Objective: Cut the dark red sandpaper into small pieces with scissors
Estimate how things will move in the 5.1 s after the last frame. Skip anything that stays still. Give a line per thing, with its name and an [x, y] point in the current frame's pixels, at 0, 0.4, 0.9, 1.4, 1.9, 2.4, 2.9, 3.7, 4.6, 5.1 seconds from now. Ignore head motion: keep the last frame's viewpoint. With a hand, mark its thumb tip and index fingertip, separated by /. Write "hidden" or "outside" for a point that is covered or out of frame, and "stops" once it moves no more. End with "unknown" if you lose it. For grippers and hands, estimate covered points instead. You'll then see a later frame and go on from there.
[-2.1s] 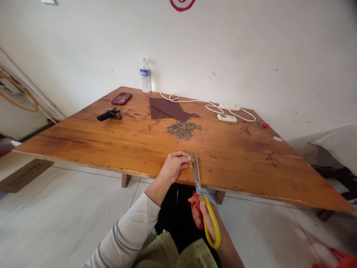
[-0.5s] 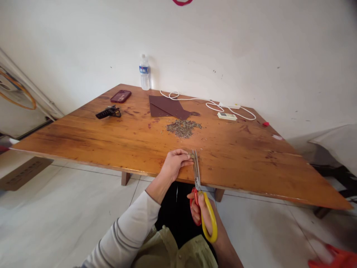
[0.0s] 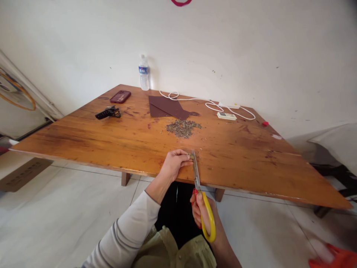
right hand: [199, 191]/[192, 202] [199, 192]/[188, 198] [198, 191]/[191, 202] [198, 190]/[189, 200] [199, 192]/[188, 198] [198, 191]/[192, 202] [198, 191]/[189, 198] [198, 192]/[188, 197] stops

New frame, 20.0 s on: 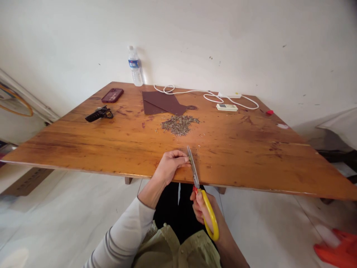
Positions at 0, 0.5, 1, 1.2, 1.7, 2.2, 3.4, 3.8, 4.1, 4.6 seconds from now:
right hand: [196, 190]/[192, 200] [196, 191]/[189, 198] [198, 191]/[187, 195] [196, 190]/[187, 196] [198, 190]/[188, 198] [194, 190]/[188, 199] [191, 188]/[195, 204] [196, 188]/[190, 203] [192, 190]/[196, 206] [192, 195]/[198, 202]

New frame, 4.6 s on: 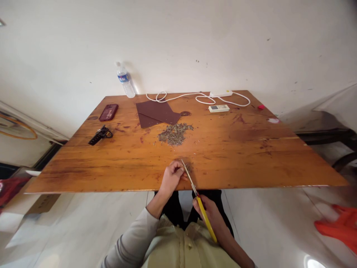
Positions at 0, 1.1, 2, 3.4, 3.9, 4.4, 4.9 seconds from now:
scissors with red and yellow handles: [196, 194] [202, 192] [208, 179] hidden [210, 173] [203, 172] [214, 170]
long dark red sandpaper strip: [158, 112] [158, 112] [158, 112] [160, 101] [163, 112] [179, 139] [192, 132]
left hand: [187, 168]/[184, 171] [188, 166]/[186, 171] [184, 153]/[185, 148] [159, 109]/[159, 109] [155, 125]/[156, 126] [163, 151]/[164, 149] [164, 146]/[169, 145]
right hand: [192, 202]/[198, 207] [205, 193]/[198, 204] [212, 181]/[200, 192] unknown

